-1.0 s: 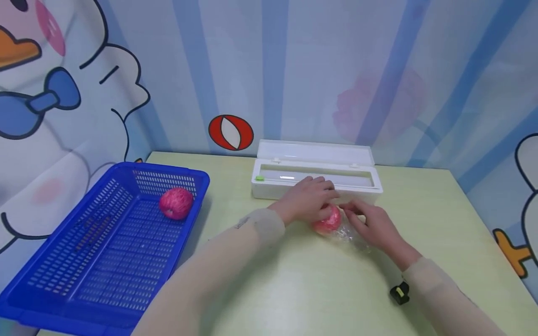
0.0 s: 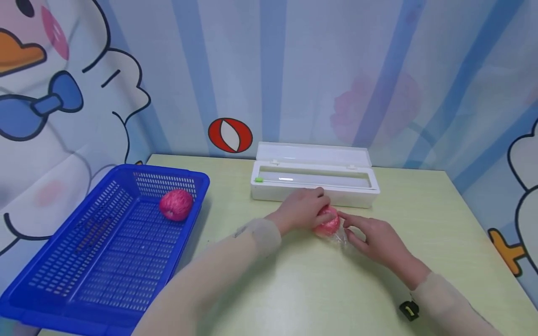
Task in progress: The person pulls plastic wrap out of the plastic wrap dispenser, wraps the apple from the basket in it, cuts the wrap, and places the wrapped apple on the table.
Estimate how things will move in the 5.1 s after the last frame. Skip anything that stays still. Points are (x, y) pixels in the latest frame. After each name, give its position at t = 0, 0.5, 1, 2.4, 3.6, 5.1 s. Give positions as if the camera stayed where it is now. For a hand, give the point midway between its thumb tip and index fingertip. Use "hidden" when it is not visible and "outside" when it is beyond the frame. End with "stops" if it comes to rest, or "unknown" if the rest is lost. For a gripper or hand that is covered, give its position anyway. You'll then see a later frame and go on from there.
red apple in plastic wrap: (327, 221) (324, 220) (325, 223) (314, 199) (314, 193) (311, 200)
left hand: (324, 210) (320, 215) (320, 219) (309, 198) (309, 191) (305, 198)
right hand: (336, 220) (331, 223) (333, 221) (317, 198) (321, 185) (309, 190)

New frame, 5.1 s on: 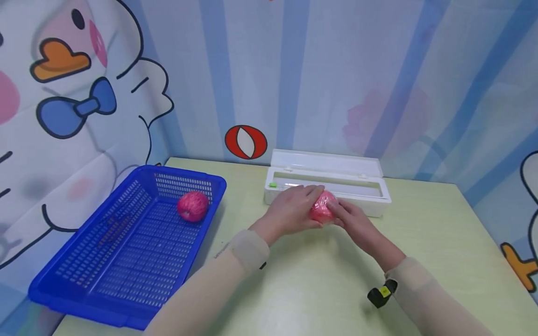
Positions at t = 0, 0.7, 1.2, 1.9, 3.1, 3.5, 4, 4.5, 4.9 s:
red apple in plastic wrap: (324, 207) (319, 202) (318, 201) (317, 199) (311, 199) (312, 201) (309, 204) (307, 206) (302, 207)
left hand: (318, 204) (308, 202) (308, 199) (304, 192) (295, 190) (297, 191) (299, 187) (298, 191) (292, 193)
right hand: (322, 197) (320, 193) (319, 194) (319, 193) (310, 194) (308, 200) (307, 202) (304, 204) (299, 204)

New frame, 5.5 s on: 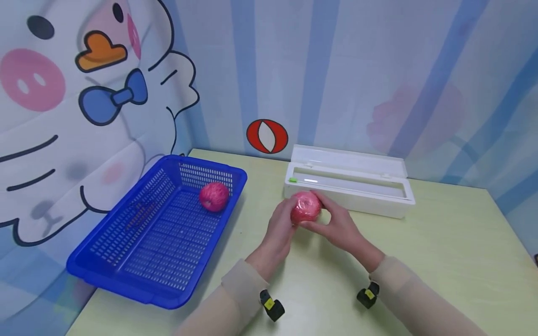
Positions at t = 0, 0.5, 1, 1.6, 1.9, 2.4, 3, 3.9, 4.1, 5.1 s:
red apple in plastic wrap: (305, 207) (275, 208) (267, 210) (262, 210) (262, 209) (263, 210) (268, 209) stops
left hand: (292, 194) (264, 207) (258, 208) (255, 208) (255, 207) (269, 207) (309, 192) stops
right hand: (300, 204) (275, 204) (269, 205) (266, 206) (266, 205) (278, 206) (336, 202) (368, 201) stops

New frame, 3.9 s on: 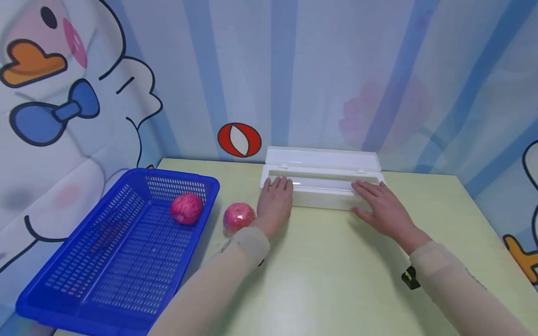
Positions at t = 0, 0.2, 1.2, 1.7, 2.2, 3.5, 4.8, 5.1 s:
clear plastic wrap sheet: hidden hidden (324, 186) (324, 187) (324, 185) (329, 170) (339, 144) (341, 144)
left hand: (287, 190) (286, 188) (286, 191) (288, 188) (289, 185) (291, 157) (298, 112) (300, 112)
right hand: (345, 195) (345, 195) (347, 192) (348, 193) (347, 188) (355, 161) (385, 116) (394, 114)

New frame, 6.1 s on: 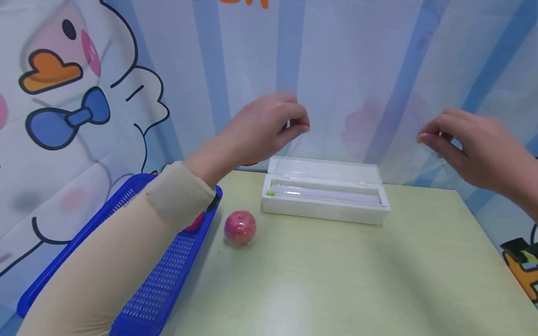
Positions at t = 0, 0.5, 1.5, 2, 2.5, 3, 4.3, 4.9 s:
clear plastic wrap sheet: (347, 163) (354, 198) (338, 257) (330, 263) (326, 257) (328, 258) (318, 266) (318, 266)
left hand: (304, 137) (308, 206) (294, 294) (280, 300) (279, 299) (282, 295) (300, 253) (296, 238)
right hand: (412, 144) (419, 193) (383, 298) (362, 312) (357, 316) (356, 312) (334, 259) (327, 235)

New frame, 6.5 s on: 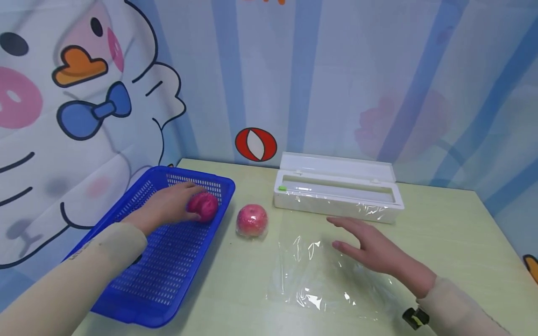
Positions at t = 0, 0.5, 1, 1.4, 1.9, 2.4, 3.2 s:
red streaked apple: (203, 206) (203, 207) (202, 207) (202, 208) (200, 211) (199, 192) (285, 198)
left hand: (209, 200) (209, 207) (208, 206) (210, 208) (208, 208) (209, 191) (285, 201)

